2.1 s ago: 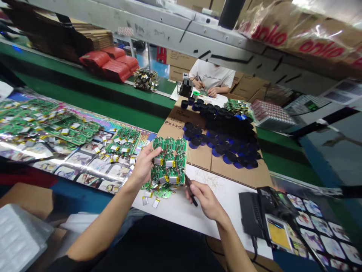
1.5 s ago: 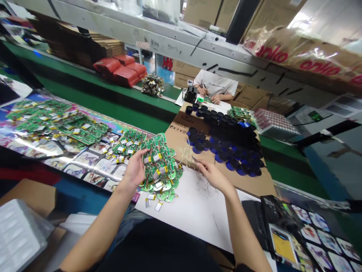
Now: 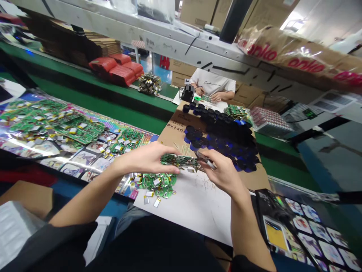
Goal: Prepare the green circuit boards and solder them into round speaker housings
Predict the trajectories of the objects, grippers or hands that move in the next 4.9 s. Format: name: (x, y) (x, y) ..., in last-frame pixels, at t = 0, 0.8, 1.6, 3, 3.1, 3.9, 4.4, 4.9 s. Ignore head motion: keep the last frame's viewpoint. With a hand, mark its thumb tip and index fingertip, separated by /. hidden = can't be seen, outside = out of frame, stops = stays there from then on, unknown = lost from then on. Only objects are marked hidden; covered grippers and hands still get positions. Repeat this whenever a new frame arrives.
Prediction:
side cutting pliers: (205, 158) (229, 149) (206, 148) (196, 178) (195, 176) (194, 175) (191, 159) (193, 160)
green circuit board panel with batteries: (180, 161) (190, 146) (182, 146) (179, 160) (178, 157) (161, 154) (154, 158) (158, 165)
left hand: (172, 163)/(175, 149) (164, 150)/(163, 139) (172, 148)/(168, 147) (173, 157)/(172, 154) (172, 156)/(170, 152) (158, 152)/(158, 150) (156, 153)/(152, 146) (131, 137)/(122, 130)
right hand: (201, 161)/(196, 158) (216, 152)/(212, 143) (205, 152)/(199, 146) (198, 172)/(192, 183) (194, 174)/(191, 184) (194, 170)/(188, 177) (191, 160)/(187, 153) (194, 159)/(189, 154)

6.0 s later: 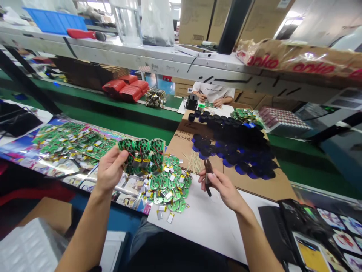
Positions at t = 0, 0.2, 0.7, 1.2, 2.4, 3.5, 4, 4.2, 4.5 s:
side cutting pliers: (208, 172) (208, 168) (217, 173) (230, 174) (210, 182) (208, 203) (204, 167) (204, 168) (207, 166)
green circuit board panel with batteries: (142, 156) (162, 163) (180, 167) (190, 169) (188, 175) (184, 174) (166, 167) (166, 168) (170, 168)
left hand: (127, 151)/(126, 147) (145, 162)/(148, 157) (165, 167)/(171, 163) (178, 156)/(178, 153) (182, 162)/(179, 163) (179, 162)/(177, 162) (157, 160)/(155, 158) (157, 160)/(154, 159) (160, 159)/(156, 158)
right hand: (209, 172)/(201, 174) (208, 172)/(199, 172) (207, 180)/(204, 176) (233, 178)/(216, 178) (212, 183)/(208, 192) (212, 199)/(201, 212) (205, 169)/(201, 164) (204, 169)/(199, 162) (207, 168)/(205, 157)

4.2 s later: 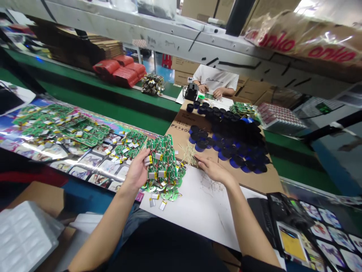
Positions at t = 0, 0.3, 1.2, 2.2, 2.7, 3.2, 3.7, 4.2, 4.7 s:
side cutting pliers: (199, 160) (202, 158) (203, 167) (249, 166) (217, 153) (208, 158) (204, 170) (201, 178) (198, 186)
green circuit board panel with batteries: (161, 158) (162, 159) (208, 192) hidden hidden (207, 159) (194, 163) (193, 160) (194, 157)
left hand: (151, 150)/(148, 149) (154, 148)/(150, 147) (187, 188)/(190, 174) (161, 144)/(160, 139) (174, 144)/(173, 144) unknown
right hand: (199, 162)/(195, 154) (202, 160)/(201, 149) (198, 173)/(196, 174) (232, 175)/(224, 168) (215, 160)/(207, 152) (206, 161)/(200, 154) (205, 169)/(202, 182) (201, 180)/(198, 190) (198, 188)/(192, 191)

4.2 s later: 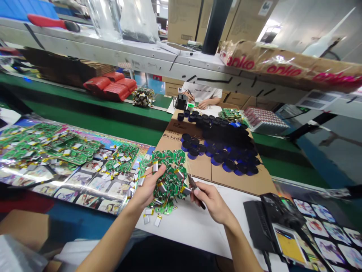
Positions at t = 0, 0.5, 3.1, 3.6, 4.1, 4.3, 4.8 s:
side cutting pliers: (193, 187) (191, 196) (148, 173) (155, 173) (173, 171) (190, 162) (192, 177)
green circuit board panel with batteries: (169, 175) (167, 171) hidden hidden (154, 172) stops
green circuit board panel with batteries: (122, 159) (122, 159) hidden hidden (120, 146) (119, 146) (150, 156)
right hand: (192, 189)/(192, 200) (191, 198)/(186, 202) (182, 187)/(166, 198) unknown

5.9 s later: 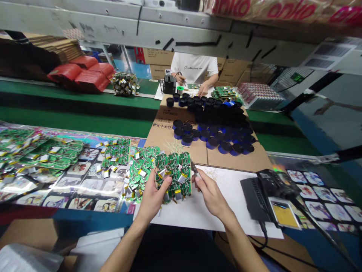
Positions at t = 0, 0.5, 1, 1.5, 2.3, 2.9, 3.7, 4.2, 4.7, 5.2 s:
side cutting pliers: (196, 172) (196, 179) (191, 187) (187, 190) (188, 193) (188, 158) (189, 156) (186, 166) (201, 157) (193, 167)
green circuit board panel with batteries: (173, 174) (177, 178) (169, 170) (163, 164) (163, 166) (144, 162) (143, 157) (150, 165) (165, 158) (158, 169)
left hand: (170, 174)/(166, 167) (171, 175)/(171, 164) (164, 169)/(162, 160) (158, 164)/(154, 155) (159, 164)/(157, 156) (136, 171)/(135, 152) (125, 155)/(134, 157) (140, 160)/(148, 162) (154, 191)/(157, 186) (156, 174)/(157, 165)
right hand: (196, 175)/(188, 170) (197, 177)/(187, 180) (192, 187)/(188, 196) (191, 194)/(184, 200) (189, 194)/(178, 196) (189, 160)/(185, 151) (195, 163)/(185, 149) (174, 180)/(174, 160) (187, 159)/(192, 160) (181, 175)/(183, 170)

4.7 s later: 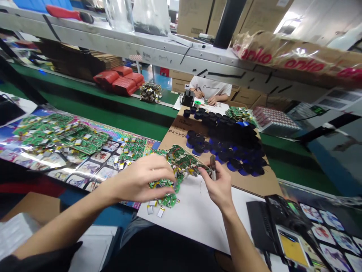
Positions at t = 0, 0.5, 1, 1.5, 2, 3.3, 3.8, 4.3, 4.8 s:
side cutting pliers: (213, 167) (204, 175) (196, 180) (196, 184) (197, 193) (198, 172) (195, 164) (201, 177) (206, 180)
green circuit board panel with batteries: (180, 161) (171, 171) (173, 187) (173, 190) (173, 190) (154, 160) (161, 161) (159, 165) (159, 165)
green circuit board panel with batteries: (131, 150) (131, 150) (131, 150) (131, 150) (131, 150) (131, 150) (131, 150) (131, 150) (133, 142)
left hand: (172, 185)/(174, 182) (171, 174)/(170, 167) (176, 182)/(173, 178) (177, 185)/(173, 181) (175, 186)/(173, 180) (158, 155)/(155, 150) (160, 151)/(157, 138) (137, 152)/(124, 146) (134, 139)/(128, 135)
right hand: (200, 166)/(204, 168) (192, 179)/(194, 176) (196, 183)/(190, 184) (197, 188)/(198, 199) (196, 195)/(197, 208) (198, 175)/(192, 175) (197, 167)/(191, 158) (197, 177)/(197, 179) (205, 180)/(200, 181)

